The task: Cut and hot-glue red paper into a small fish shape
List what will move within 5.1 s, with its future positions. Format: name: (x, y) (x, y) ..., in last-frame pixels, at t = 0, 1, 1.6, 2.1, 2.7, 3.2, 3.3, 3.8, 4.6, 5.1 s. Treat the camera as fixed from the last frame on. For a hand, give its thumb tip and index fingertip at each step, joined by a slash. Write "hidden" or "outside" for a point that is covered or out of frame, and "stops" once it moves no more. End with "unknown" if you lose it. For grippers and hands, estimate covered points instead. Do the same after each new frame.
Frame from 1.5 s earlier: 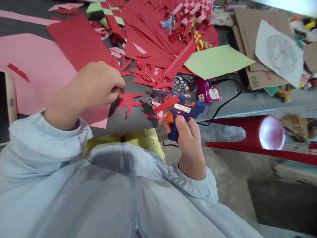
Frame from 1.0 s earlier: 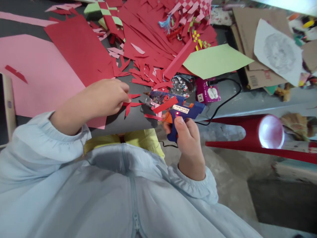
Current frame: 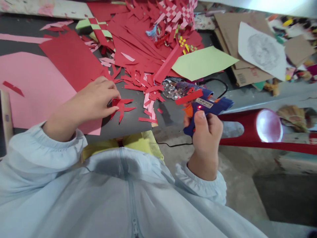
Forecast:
blue hot glue gun: (201, 106) (171, 99) (168, 97) (171, 95) stops
red paper fish shape: (120, 106) (126, 101) (128, 102) (128, 103) (131, 107) (133, 116) (132, 116) (134, 114) (136, 103) (139, 107)
left hand: (119, 106)/(119, 103) (123, 100)/(119, 100) (125, 100)/(120, 97) (127, 104)/(123, 102) (129, 109)/(126, 107) (131, 118)/(128, 116) (131, 117)/(128, 116) (131, 116)/(127, 114) (131, 103)/(132, 103) (127, 107)/(140, 104)
right hand: (197, 111)/(187, 123) (170, 107)/(174, 92) (165, 105)/(174, 91) (147, 108)/(148, 115) (150, 107)/(145, 109) (137, 110)/(139, 115) (140, 109)/(141, 115) (156, 105)/(156, 109) (163, 107)/(164, 119) (155, 123)/(160, 127)

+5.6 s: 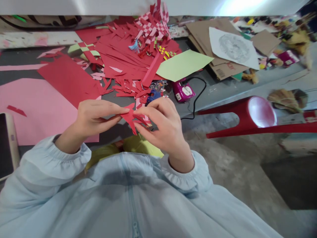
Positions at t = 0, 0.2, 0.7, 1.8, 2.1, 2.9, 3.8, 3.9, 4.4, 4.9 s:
red paper fish shape: (131, 116) (133, 117) (133, 125) (134, 123) (133, 117) (135, 116) (132, 113) stops
left hand: (121, 117)/(131, 115) (122, 119)/(132, 111) (131, 122)/(136, 111) (130, 126)/(135, 118) (128, 121)/(131, 118) (131, 120)/(127, 119) (130, 115)/(122, 115) stops
right hand: (137, 121)/(134, 117) (140, 117)/(135, 120) (140, 124)/(135, 133) (140, 121)/(137, 128) (138, 117)/(136, 119) (134, 116)/(135, 118) (132, 115)/(136, 117) (134, 113)/(137, 116) (132, 116)/(137, 116) (139, 113)/(136, 118)

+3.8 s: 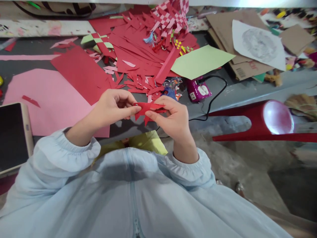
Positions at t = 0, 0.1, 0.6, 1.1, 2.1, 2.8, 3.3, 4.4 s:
right hand: (145, 111)/(149, 114) (147, 110)/(150, 113) (144, 112)/(149, 113) (152, 109)/(148, 114) (150, 110)/(149, 113) (149, 113)/(147, 116) (154, 106)/(153, 108) (163, 99)/(153, 111)

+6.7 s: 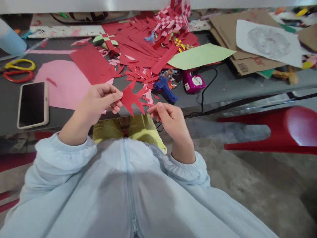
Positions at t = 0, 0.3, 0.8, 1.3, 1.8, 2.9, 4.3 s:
blue hot glue gun: (164, 88) (164, 88) (164, 88) (164, 88) (164, 88) (164, 85) (178, 90)
red paper fish shape: (130, 99) (133, 114) (132, 122) (134, 130) (132, 132) (127, 99) (131, 99)
left hand: (123, 94)/(119, 99) (129, 112)/(124, 115) (131, 125)/(126, 128) (134, 130)/(130, 127) (133, 129)/(129, 128) (123, 95)/(120, 84) (138, 98)/(132, 98)
right hand: (155, 102)/(148, 113) (146, 115)/(144, 123) (141, 120)/(141, 122) (141, 128)/(141, 130) (146, 128)/(144, 131) (161, 91)/(171, 80) (169, 97)/(174, 106)

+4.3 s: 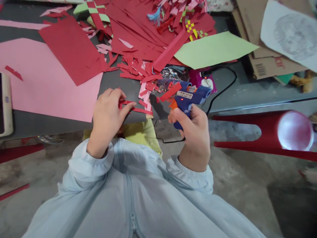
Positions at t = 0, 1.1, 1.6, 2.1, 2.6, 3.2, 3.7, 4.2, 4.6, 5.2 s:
blue hot glue gun: (184, 99) (155, 110) (154, 109) (154, 109) (152, 109) (157, 108) (158, 109) (156, 109) (157, 109) (179, 105)
left hand: (133, 103)/(126, 102) (120, 103)/(122, 100) (118, 102)/(121, 100) (118, 102)/(120, 100) (117, 102)/(120, 99) (118, 102)/(120, 100) (118, 102)/(120, 100) (118, 102)/(120, 100) (118, 103)/(121, 101) (119, 104)/(124, 103)
right hand: (173, 108)/(177, 118) (153, 119)/(154, 127) (151, 118)/(154, 128) (151, 119)/(156, 131) (150, 119)/(156, 131) (155, 119)/(158, 129) (156, 120)/(160, 131) (154, 119)/(159, 131) (154, 119)/(158, 127) (173, 115)/(168, 120)

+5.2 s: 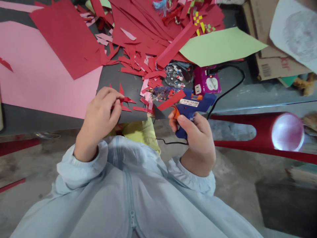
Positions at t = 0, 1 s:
left hand: (119, 101)/(124, 101) (125, 112)/(132, 104)

